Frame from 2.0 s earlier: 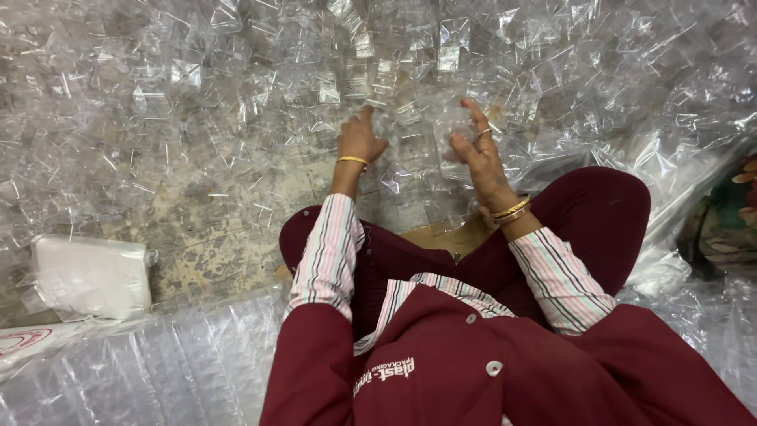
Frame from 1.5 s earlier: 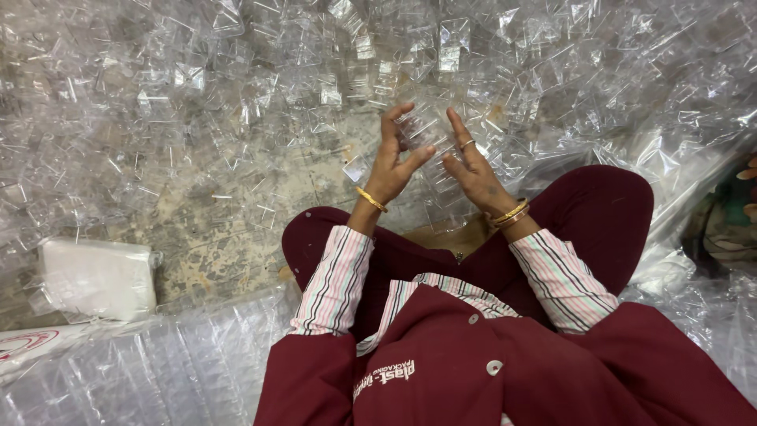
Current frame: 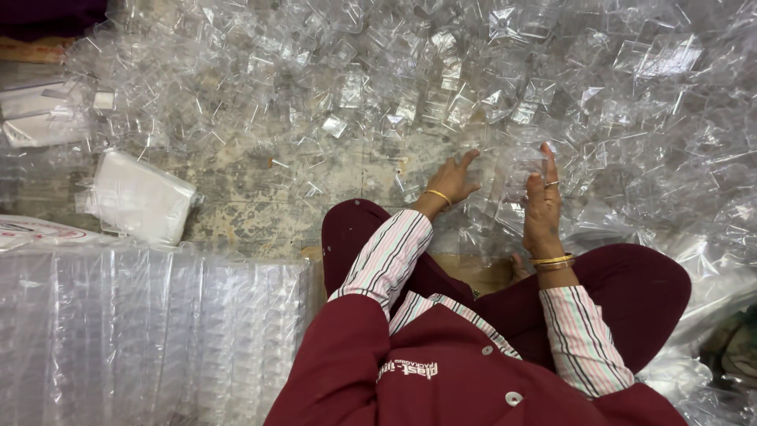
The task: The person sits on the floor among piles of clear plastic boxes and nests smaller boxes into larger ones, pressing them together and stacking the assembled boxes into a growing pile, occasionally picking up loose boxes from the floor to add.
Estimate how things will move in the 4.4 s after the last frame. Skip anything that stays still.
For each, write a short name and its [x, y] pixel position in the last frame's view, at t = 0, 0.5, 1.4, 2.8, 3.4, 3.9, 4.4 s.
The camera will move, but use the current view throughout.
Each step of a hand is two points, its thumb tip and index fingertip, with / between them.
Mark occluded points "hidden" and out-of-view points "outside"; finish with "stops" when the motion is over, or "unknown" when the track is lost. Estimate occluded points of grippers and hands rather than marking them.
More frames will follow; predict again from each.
stack of clear plastic boxes: [520, 172] [500, 182] [474, 171] [347, 157] [357, 162] stops
stack of clear plastic boxes: hidden hidden hidden hidden [487, 178] [526, 179] [485, 185]
left hand: [478, 189]/[479, 150] [453, 122]/[444, 120] [477, 196]/[471, 164] [359, 181]/[350, 135] [413, 176]/[418, 147] [434, 166]/[433, 144] [460, 167]/[477, 158]
right hand: [535, 177]/[546, 150] [496, 184]/[512, 151] [477, 198]/[499, 159] [440, 220]/[442, 191] [469, 194]/[501, 162] [514, 192]/[538, 160] [477, 219]/[524, 156]

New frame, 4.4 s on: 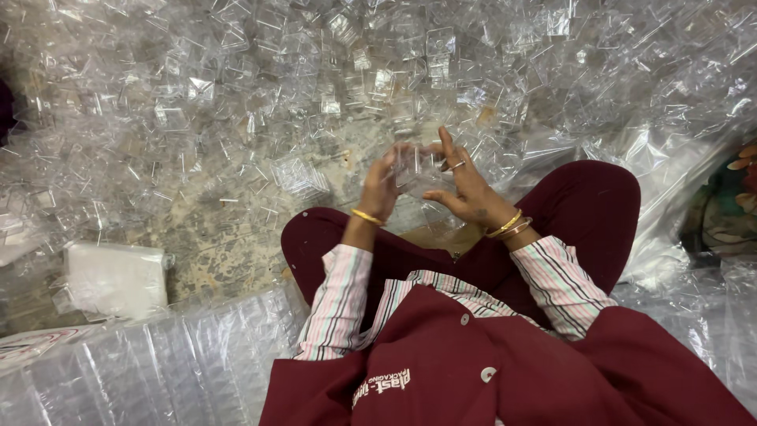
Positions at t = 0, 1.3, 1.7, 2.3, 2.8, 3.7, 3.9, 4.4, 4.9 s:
stack of clear plastic boxes: [420, 166] [480, 124] [456, 148] [420, 176] [424, 176] [465, 146] [427, 170] [426, 189] [440, 160]
left hand: [390, 157]/[407, 140] [380, 167]/[382, 159] [440, 189]/[445, 172] [348, 128]/[342, 114] [384, 124]/[379, 110] [414, 134]/[378, 105] [379, 154]/[389, 115] [393, 176]/[363, 129] [321, 188]/[282, 153]
right hand: [423, 200]/[444, 128] [476, 133]/[499, 99] [448, 169]/[475, 114] [432, 191]/[426, 141] [442, 173]/[431, 154] [481, 139]/[480, 112] [436, 178]/[442, 148] [434, 190]/[427, 153] [463, 165]/[456, 126]

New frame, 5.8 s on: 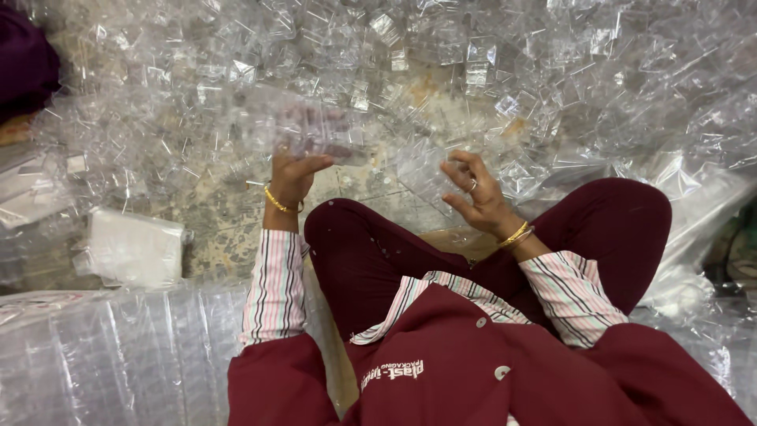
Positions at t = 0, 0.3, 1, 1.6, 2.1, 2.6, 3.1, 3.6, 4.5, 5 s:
stack of clear plastic boxes: [307, 124] [384, 166] [442, 155] [304, 226] [322, 249] [345, 264] [373, 267] [407, 317] [369, 259] [499, 239]
long clear plastic bag: hidden hidden hidden [461, 217] [511, 154] [646, 99] [682, 110] [580, 159] [577, 155] [547, 122]
left hand: [320, 163]/[312, 115] [391, 207]/[390, 180] [372, 236]/[359, 180] [369, 239]/[355, 211] [362, 248]/[344, 218] [378, 261]/[363, 227] [406, 268]/[396, 226] [473, 302]/[481, 252] [438, 277]/[430, 222] [445, 278]/[437, 219]
right hand: [444, 198]/[441, 164] [434, 216]/[438, 189] [476, 185]/[435, 203] [450, 185]/[429, 175] [496, 81]/[485, 81] [719, 92]/[725, 83] outside [511, 247]/[525, 245] [546, 222]/[540, 201] [491, 204]/[491, 196]

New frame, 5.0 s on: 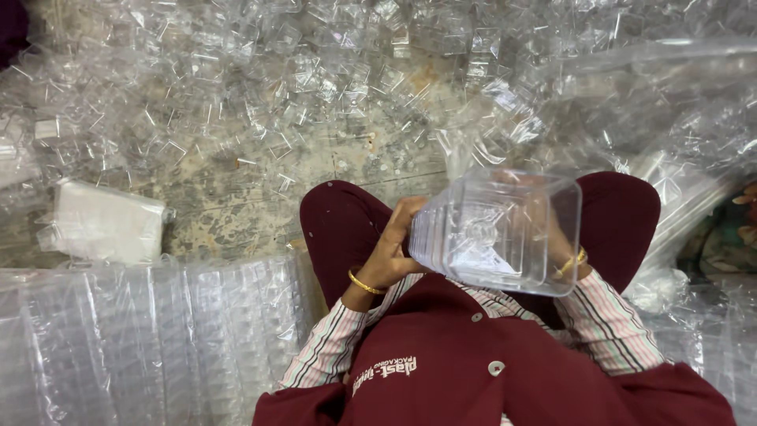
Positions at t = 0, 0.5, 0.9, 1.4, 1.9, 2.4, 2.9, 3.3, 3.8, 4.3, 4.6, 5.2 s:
stack of clear plastic boxes: [491, 231] [406, 201] [331, 169] [305, 155] [427, 167] [420, 173] [431, 183] [421, 169] [430, 194] [456, 221] [457, 214] [457, 214]
long clear plastic bag: [544, 118] [541, 119] [558, 128] [550, 109] [538, 80] [531, 84] [501, 127] [456, 140] [422, 195] [448, 238] [449, 232] [449, 232]
left hand: [437, 268]/[431, 208] [452, 267]/[447, 220] [413, 255]/[407, 217] [383, 249]/[379, 225] [382, 255]/[372, 200] [361, 232]/[350, 188] [382, 233]/[370, 199] [377, 228]/[365, 207] [393, 285]/[395, 272] [411, 276]/[423, 259] [432, 146]/[448, 134] [401, 136]/[390, 109]
right hand: [485, 197]/[484, 189] [461, 204]/[473, 198] [534, 162]/[549, 157] [519, 159]/[514, 102] [513, 142]/[531, 56] [479, 163]/[429, 116] [437, 215]/[400, 153] [377, 256]/[328, 210] [390, 278]/[339, 216] [409, 246]/[408, 213] [456, 205]/[437, 183] [477, 145]/[487, 112]

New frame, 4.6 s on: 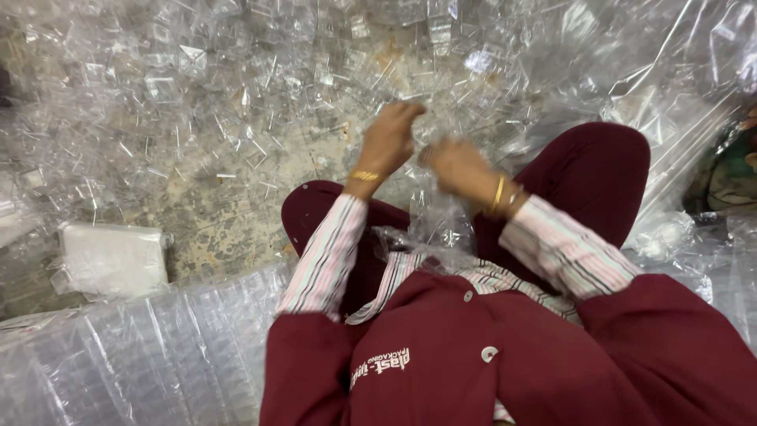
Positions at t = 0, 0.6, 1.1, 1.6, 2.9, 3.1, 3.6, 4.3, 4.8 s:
stack of clear plastic boxes: hidden [466, 89] [441, 105] [437, 108] [413, 112] [402, 114] [411, 98] [384, 114] [385, 106]
left hand: [409, 125]/[424, 110] [380, 119]/[364, 93] [426, 149]/[384, 90] [397, 92]/[371, 53] [390, 146]/[428, 108] [397, 134]/[392, 95] [348, 155]/[353, 131] [390, 129]/[363, 88] [365, 117]/[344, 100]
right hand: [447, 179]/[424, 161] [458, 114]/[463, 77] [443, 103]/[432, 80] [427, 115]/[442, 74] [414, 149]/[425, 76] [416, 128]/[416, 89] [425, 105]/[428, 76] [407, 141]/[403, 97] [398, 137]/[406, 87]

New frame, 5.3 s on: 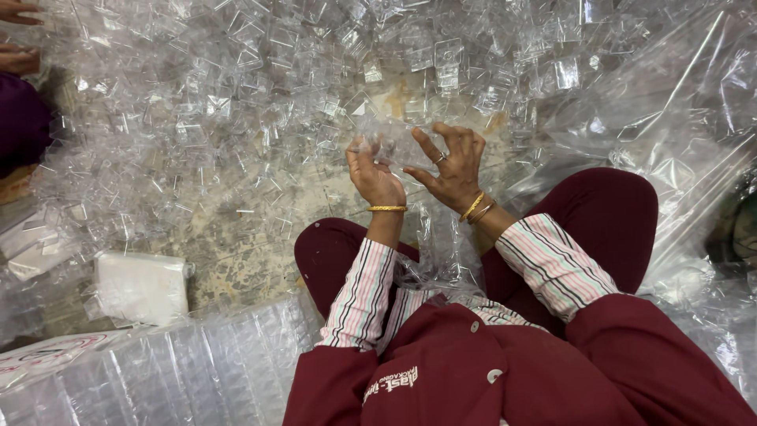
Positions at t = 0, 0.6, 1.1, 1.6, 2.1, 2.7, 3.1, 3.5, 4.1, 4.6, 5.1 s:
stack of clear plastic boxes: [394, 144] [407, 167] [412, 170] [421, 170] [404, 159] [399, 146] [392, 130] [403, 128] [379, 113] [377, 124] [374, 119]
small clear plastic box: hidden hidden hidden hidden hidden hidden hidden hidden [470, 124] [480, 109] [455, 154]
left hand: [362, 149]/[360, 140] [376, 147]/[378, 139] [387, 142]/[389, 135] [382, 149]/[384, 141] [375, 153]/[375, 138] [404, 168]/[395, 145] [415, 143]/[379, 120] [419, 142]/[382, 114] [407, 122]/[359, 102] [379, 147]/[354, 129] [337, 147]/[330, 128]
right hand: [403, 174]/[412, 132] [431, 165]/[409, 168] [438, 159]/[413, 170] [447, 156]/[410, 167] [430, 158]/[409, 147] [420, 166]/[422, 112] [438, 131]/[444, 97] [445, 138]/[458, 121] [446, 131]/[458, 123] [489, 93]/[483, 103] [467, 157]/[454, 128]

